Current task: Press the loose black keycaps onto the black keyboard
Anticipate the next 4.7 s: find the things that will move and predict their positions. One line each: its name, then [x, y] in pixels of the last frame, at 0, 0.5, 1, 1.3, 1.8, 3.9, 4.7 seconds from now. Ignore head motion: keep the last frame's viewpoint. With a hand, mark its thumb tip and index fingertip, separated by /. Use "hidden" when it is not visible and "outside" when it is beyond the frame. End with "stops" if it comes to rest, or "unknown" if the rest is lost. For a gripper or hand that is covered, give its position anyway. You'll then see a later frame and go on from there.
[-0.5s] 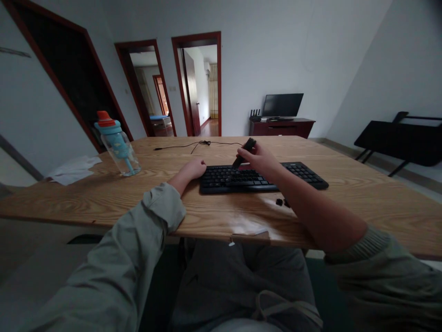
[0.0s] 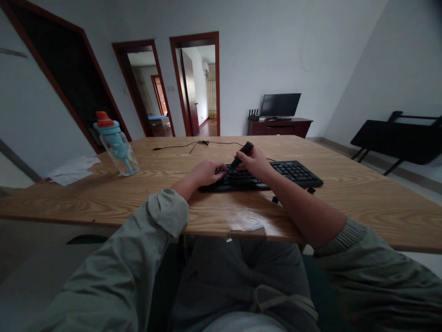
black stick-shaped handheld tool: [242, 155] [244, 155] [243, 159] [247, 166] [249, 164] hidden [231, 157]
right hand: [236, 153]/[238, 154] [237, 153]/[241, 154] [233, 161]/[238, 161] [236, 169]/[240, 167] [235, 170]/[237, 167] unknown

